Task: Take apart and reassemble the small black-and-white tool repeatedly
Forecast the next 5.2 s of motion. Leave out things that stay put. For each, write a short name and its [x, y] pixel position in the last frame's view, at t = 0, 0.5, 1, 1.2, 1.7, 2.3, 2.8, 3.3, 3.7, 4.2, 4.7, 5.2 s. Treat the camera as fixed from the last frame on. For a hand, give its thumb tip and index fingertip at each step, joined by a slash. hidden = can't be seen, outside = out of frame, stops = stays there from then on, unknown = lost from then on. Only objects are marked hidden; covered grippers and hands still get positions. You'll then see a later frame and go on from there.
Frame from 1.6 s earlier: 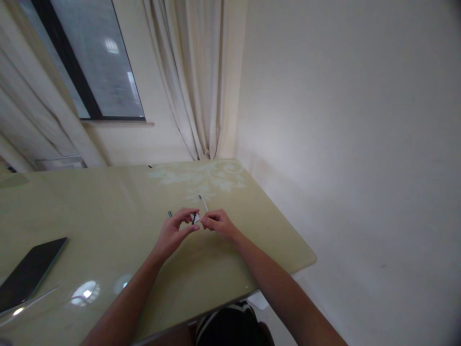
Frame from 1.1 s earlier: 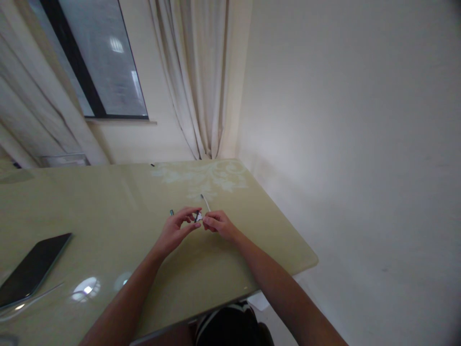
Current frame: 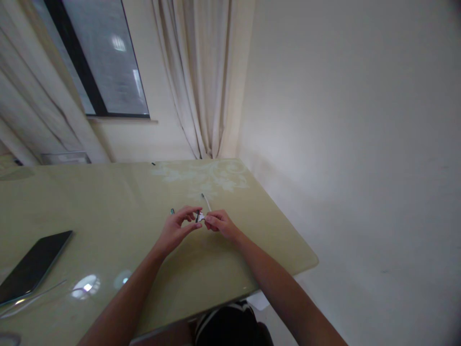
black and silver razor handle: [205, 218] [206, 218] [206, 217] [212, 210] [253, 197] [259, 196] [254, 198] [251, 199] [249, 198] [212, 214] [200, 214] [205, 205]
razor blade cartridge: [197, 217] [197, 218] [198, 217] [198, 218] [234, 205] [240, 202] stops
razor blade cartridge: [173, 211] [173, 211] [173, 211] [173, 211] [173, 211] [173, 211] [173, 211] [173, 211] [173, 211] [176, 214] [182, 207] [192, 207]
left hand: [201, 223]/[201, 209] [201, 224]/[201, 209] [201, 223]/[202, 209] [202, 224]/[202, 210] [234, 212]/[234, 202] [241, 207]/[237, 199] [240, 206]/[237, 200] [236, 206]/[235, 200] [233, 206]/[230, 195] [174, 217]/[173, 210] [183, 211]/[184, 204] [193, 211]/[195, 201]
right hand: [206, 217]/[209, 229] [206, 216]/[210, 228] [206, 216]/[210, 228] [213, 208]/[215, 220] [257, 186]/[251, 194] [265, 188]/[258, 194] [258, 189]/[253, 195] [254, 189]/[250, 197] [251, 188]/[245, 197] [209, 215]/[210, 214] [190, 212]/[194, 217] [195, 206]/[196, 212]

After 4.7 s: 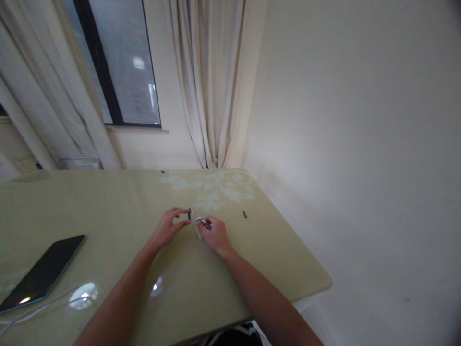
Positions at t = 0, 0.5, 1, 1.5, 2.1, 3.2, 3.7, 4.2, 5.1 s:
black and silver razor handle: [206, 224] [212, 214] [209, 222] [210, 216] [209, 220] stops
razor blade cartridge: [189, 215] [201, 216] [196, 223] [196, 214] stops
left hand: [190, 220]/[191, 213] [200, 220]/[202, 210] [198, 217]/[196, 229] [196, 219]/[198, 212] [196, 223]/[197, 212] stops

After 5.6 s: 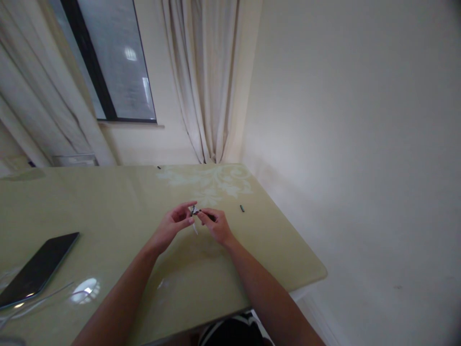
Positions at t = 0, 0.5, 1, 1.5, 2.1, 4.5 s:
black and silver razor handle: [205, 213] [205, 215] [204, 215] [204, 216] [203, 218] [259, 202]
razor blade cartridge: [193, 210] [191, 211] [192, 211] [191, 211] [191, 214] [252, 195]
left hand: [195, 219]/[196, 204] [194, 217]/[196, 206] [194, 216]/[197, 207] [194, 216]/[196, 208] [193, 219]/[197, 208] [196, 224]/[191, 226]
right hand: [198, 214]/[195, 217] [197, 215]/[193, 217] [197, 214]/[194, 218] [194, 217]/[192, 219] [195, 217]/[196, 229] [252, 198]/[251, 200]

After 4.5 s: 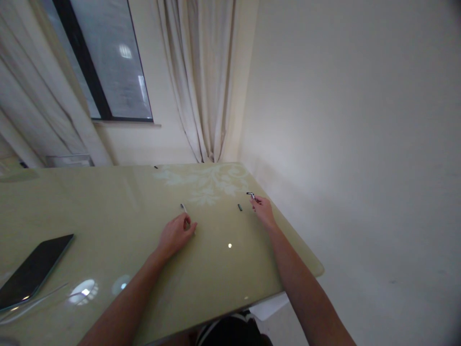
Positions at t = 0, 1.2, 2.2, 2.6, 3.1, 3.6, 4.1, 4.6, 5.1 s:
black and silver razor handle: [256, 200] [251, 208] stops
razor blade cartridge: [240, 208] hidden [217, 213] [199, 210] [205, 216] [206, 215] [202, 216] [195, 209] [194, 210]
white toothbrush: [187, 218] [235, 203] [239, 207] [212, 203] [219, 207] [217, 208] [214, 212] [210, 206] [209, 208]
left hand: [194, 223]/[189, 225] [229, 214]/[228, 212] [217, 216]/[216, 210] [202, 214]/[198, 207] [207, 218]/[204, 219] [207, 221]/[204, 215] [207, 222]/[203, 212] [197, 213]/[196, 204] [197, 214]/[196, 205]
right hand: [249, 196]/[249, 198] [232, 198]/[229, 211] [232, 203]/[230, 211] [203, 206]/[204, 213] [207, 211]/[210, 215] [205, 212]/[208, 216] [201, 217]/[205, 222] [211, 205]/[208, 213] [208, 208]/[208, 216]

